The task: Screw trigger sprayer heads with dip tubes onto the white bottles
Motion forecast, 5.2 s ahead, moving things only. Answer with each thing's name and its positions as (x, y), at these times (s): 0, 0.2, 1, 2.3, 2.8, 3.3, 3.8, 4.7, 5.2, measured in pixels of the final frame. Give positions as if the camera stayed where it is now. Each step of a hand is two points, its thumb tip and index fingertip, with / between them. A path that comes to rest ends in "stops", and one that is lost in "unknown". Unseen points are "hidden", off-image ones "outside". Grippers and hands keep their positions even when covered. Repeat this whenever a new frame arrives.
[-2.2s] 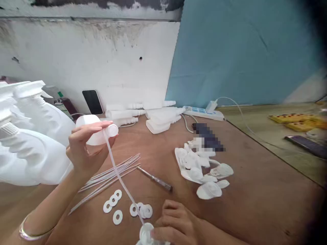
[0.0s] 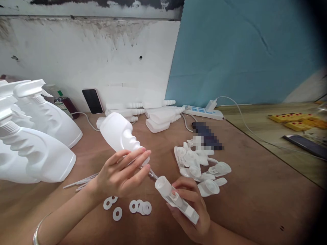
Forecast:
white plastic bottle: (120, 135) (127, 150) (126, 162) (124, 166) (123, 162) (123, 157) (117, 162) (123, 159) (120, 162)
white trigger sprayer head with dip tube: (175, 199) (177, 208) (174, 200) (170, 187) (173, 188) (177, 184) (175, 188) (178, 187) (178, 187)
left hand: (142, 170)/(147, 170) (149, 191)/(160, 187) (151, 198)/(157, 177) (104, 156)/(105, 159) (101, 154)/(101, 152) (102, 156)/(99, 150) (93, 155)/(94, 155) (94, 153)/(96, 147) (89, 152)/(94, 150)
right hand: (174, 202)/(173, 194) (176, 208)/(175, 201) (167, 203)/(171, 189) (160, 193)/(163, 180) (161, 192)/(166, 181) (164, 188)/(169, 177) (164, 193)/(168, 181) stops

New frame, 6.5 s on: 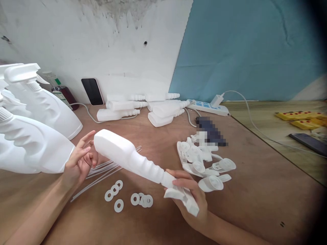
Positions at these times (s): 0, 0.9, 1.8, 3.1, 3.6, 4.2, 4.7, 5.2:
white plastic bottle: (125, 154) (125, 156) (121, 158) (117, 166) (124, 163) (118, 155) (105, 125) (88, 135)
white trigger sprayer head with dip tube: (181, 195) (179, 175) (177, 177) (176, 184) (183, 180) (185, 181) (140, 127) (65, 89)
left hand: (92, 147)/(95, 134) (104, 161)/(106, 143) (102, 165)/(98, 148) (98, 150)/(101, 143) (105, 147)/(100, 136) (151, 180)/(158, 155) (140, 130)/(142, 116) (87, 98)/(83, 96)
right hand: (170, 190)/(174, 184) (168, 176)/(166, 172) (169, 174)/(165, 173) (168, 193)/(163, 188) (177, 179)/(168, 174) (180, 177)/(170, 174) (188, 180)/(171, 179) (170, 176)/(165, 188)

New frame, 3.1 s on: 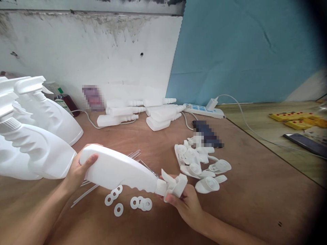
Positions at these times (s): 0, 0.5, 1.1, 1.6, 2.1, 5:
white plastic bottle: (117, 169) (122, 166) (116, 159) (106, 131) (93, 140) (81, 130)
white trigger sprayer head with dip tube: (173, 186) (178, 181) (179, 181) (137, 132) (73, 100) (63, 90)
left hand: (98, 155)/(101, 148) (105, 151)/(100, 141) (148, 182)/(154, 158) (136, 134)/(138, 122) (89, 107)/(85, 104) (52, 98)/(54, 93)
right hand: (165, 194)/(161, 190) (173, 180)/(166, 177) (176, 178)/(168, 176) (183, 181)/(168, 181) (167, 178)/(163, 190) unknown

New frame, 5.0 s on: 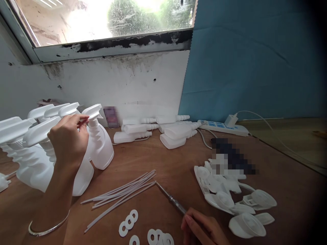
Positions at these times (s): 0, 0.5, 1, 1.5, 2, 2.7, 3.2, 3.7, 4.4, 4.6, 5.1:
white trigger sprayer head with dip tube: (92, 112) (82, 113) stops
white trigger sprayer head: hidden hidden (229, 204) (236, 210) (202, 239) outside outside outside outside stops
white ring washer: hidden hidden (174, 243) (172, 243) (172, 225) (169, 240) outside hidden hidden hidden hidden

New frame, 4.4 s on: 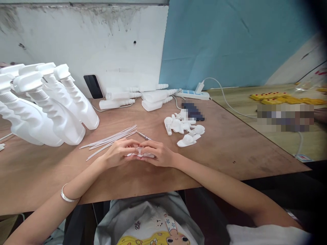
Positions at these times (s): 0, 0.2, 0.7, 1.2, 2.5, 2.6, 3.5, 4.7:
thin translucent dip tube: hidden hidden hidden hidden (112, 139) (113, 138) (111, 124) (110, 127)
left hand: (139, 156)/(140, 155) (140, 157)/(139, 155) (139, 156)/(142, 150) (139, 155)/(141, 151) (119, 144)/(112, 145) (117, 145)/(110, 146) (122, 134)/(121, 134) (124, 136)/(122, 136)
right hand: (142, 159)/(141, 155) (142, 160)/(141, 156) (142, 159)/(139, 148) (141, 159)/(140, 146) (140, 160)/(139, 156) (140, 160)/(139, 156) (140, 161)/(137, 153) (140, 161)/(141, 150)

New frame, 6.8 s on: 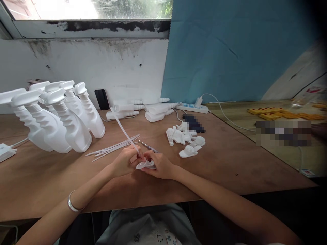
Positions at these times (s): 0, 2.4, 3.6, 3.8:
white trigger sprayer head: (146, 165) (144, 163) (123, 147) (122, 146)
thin translucent dip tube: (126, 134) (137, 144) hidden hidden
white plastic bottle: (158, 108) hidden (161, 123) (160, 126)
left hand: (144, 159)/(142, 161) (145, 165)/(144, 162) (130, 138)/(130, 139) (127, 136)/(128, 138)

